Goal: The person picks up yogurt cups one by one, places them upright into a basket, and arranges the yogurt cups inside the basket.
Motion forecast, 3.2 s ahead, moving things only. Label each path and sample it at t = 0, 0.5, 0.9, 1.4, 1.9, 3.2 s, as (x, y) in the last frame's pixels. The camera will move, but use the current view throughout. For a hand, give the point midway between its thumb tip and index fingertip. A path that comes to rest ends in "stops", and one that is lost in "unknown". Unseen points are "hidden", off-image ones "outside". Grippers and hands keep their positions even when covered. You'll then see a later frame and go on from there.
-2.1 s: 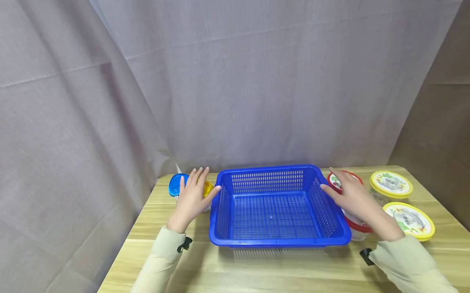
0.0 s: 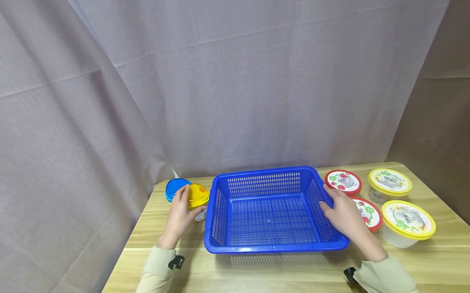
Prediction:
yogurt cup with yellow triangular lid: (197, 201) (192, 196) (188, 187) (195, 179) (215, 168) (268, 163)
left hand: (204, 195) (198, 191) (194, 182) (201, 174) (221, 164) (275, 157)

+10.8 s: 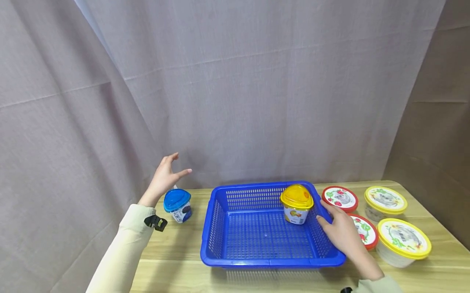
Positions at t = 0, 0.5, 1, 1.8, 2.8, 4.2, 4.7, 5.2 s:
yogurt cup with blue triangular lid: (178, 206) (178, 206) (178, 206) (179, 205) (179, 204) (177, 205) (177, 199) (180, 193)
left hand: (192, 162) (188, 177) (186, 187) (186, 193) (184, 195) (183, 196) (182, 190) (184, 183)

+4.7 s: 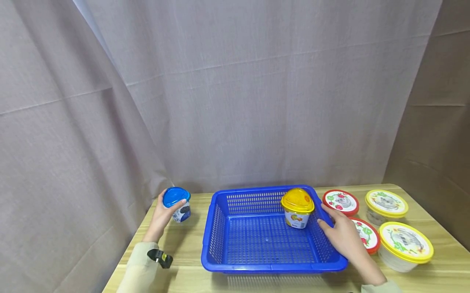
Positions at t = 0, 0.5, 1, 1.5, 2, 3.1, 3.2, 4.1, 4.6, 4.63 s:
yogurt cup with blue triangular lid: (178, 203) (180, 197) (190, 191) (199, 191) (208, 191) (253, 197) (257, 198) (281, 207) (290, 214) (290, 214)
left hand: (183, 194) (185, 188) (196, 183) (205, 183) (216, 184) (262, 188) (265, 190) (289, 198) (299, 204) (300, 205)

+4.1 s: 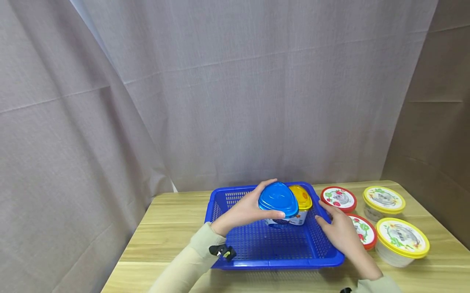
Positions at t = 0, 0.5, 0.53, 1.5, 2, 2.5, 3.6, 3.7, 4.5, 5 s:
yogurt cup with blue triangular lid: (278, 204) (287, 211) (287, 211) (292, 218) (291, 218) (295, 221) (302, 225) stops
left hand: (287, 195) (297, 201) (297, 202) (302, 210) (302, 212) (305, 215) (312, 219) stops

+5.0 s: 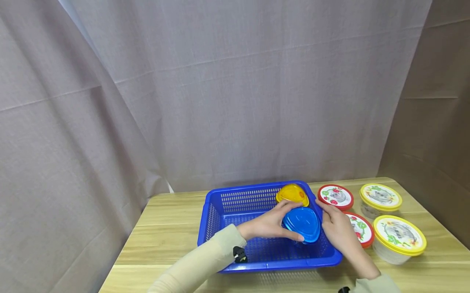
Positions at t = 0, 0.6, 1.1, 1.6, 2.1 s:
left hand: (310, 219) (310, 218) (310, 218) (302, 216) (276, 205)

